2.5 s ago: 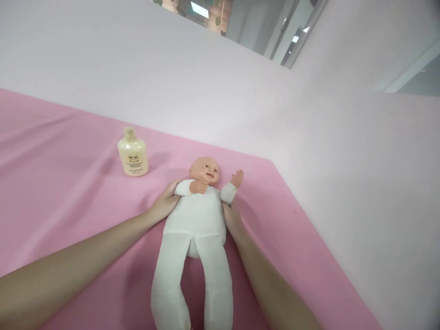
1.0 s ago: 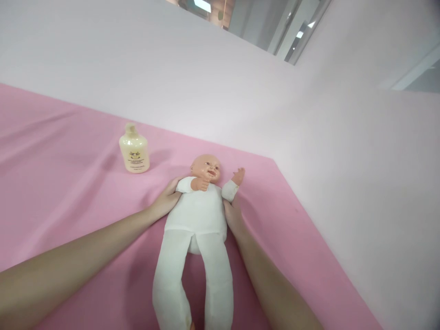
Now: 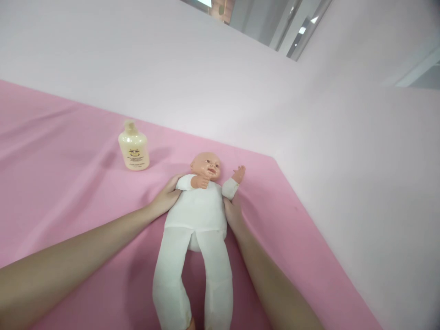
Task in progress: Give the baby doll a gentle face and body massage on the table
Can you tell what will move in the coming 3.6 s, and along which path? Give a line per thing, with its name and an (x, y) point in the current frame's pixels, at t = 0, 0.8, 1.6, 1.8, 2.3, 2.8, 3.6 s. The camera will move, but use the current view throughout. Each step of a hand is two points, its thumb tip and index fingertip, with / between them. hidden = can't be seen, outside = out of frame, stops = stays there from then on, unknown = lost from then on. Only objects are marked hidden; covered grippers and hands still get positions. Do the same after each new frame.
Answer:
left hand: (184, 189)/(189, 175) (184, 187)/(189, 176) (182, 189)/(188, 176) (181, 190)/(188, 177) (182, 190)/(188, 176) (182, 188)/(189, 176) (182, 191)/(188, 184)

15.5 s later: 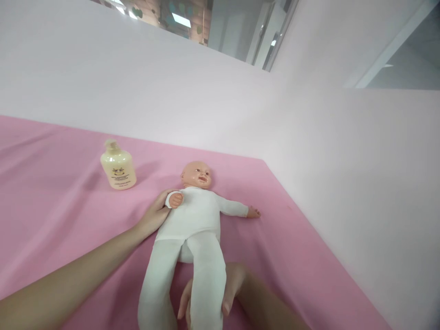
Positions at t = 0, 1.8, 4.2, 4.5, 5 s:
right hand: (222, 317)/(178, 318) outside/(186, 314) outside/(176, 313) outside/(175, 312) outside/(173, 312)

